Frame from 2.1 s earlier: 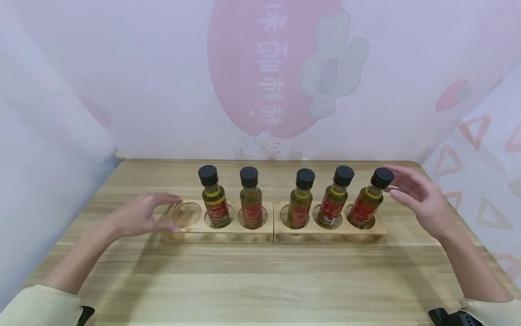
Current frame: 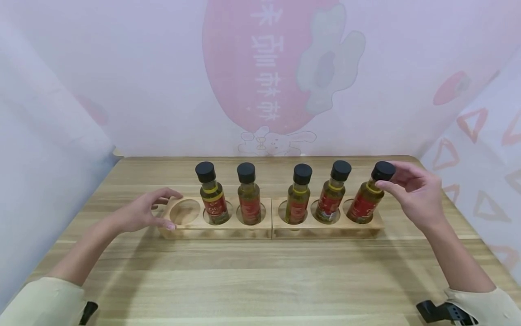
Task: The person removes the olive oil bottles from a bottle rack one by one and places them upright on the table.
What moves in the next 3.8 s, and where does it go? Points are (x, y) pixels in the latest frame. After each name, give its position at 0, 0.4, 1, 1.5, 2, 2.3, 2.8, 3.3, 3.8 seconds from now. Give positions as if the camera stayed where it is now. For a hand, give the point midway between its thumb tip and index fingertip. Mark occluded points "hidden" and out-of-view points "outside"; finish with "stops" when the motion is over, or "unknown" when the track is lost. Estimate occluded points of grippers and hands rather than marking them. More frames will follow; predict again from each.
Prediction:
olive oil bottle with black cap and red label: (369, 194) (372, 192) (376, 187) (378, 180) (378, 175) (377, 168) (373, 155) (366, 155) (362, 160)
right hand: (368, 175) (370, 172) (378, 164) (381, 157) (381, 150) (380, 142) (372, 132) (362, 132) (358, 139)

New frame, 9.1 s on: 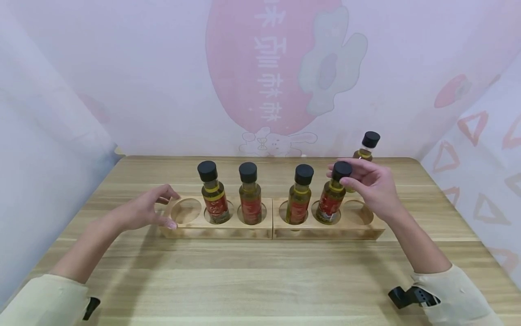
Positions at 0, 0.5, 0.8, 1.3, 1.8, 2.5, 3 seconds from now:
olive oil bottle with black cap and red label: (333, 193) (331, 193) (332, 193) (333, 192) (336, 189) (338, 182) (344, 171)
right hand: (327, 171) (324, 173) (324, 173) (327, 170) (331, 167) (337, 155) (345, 141)

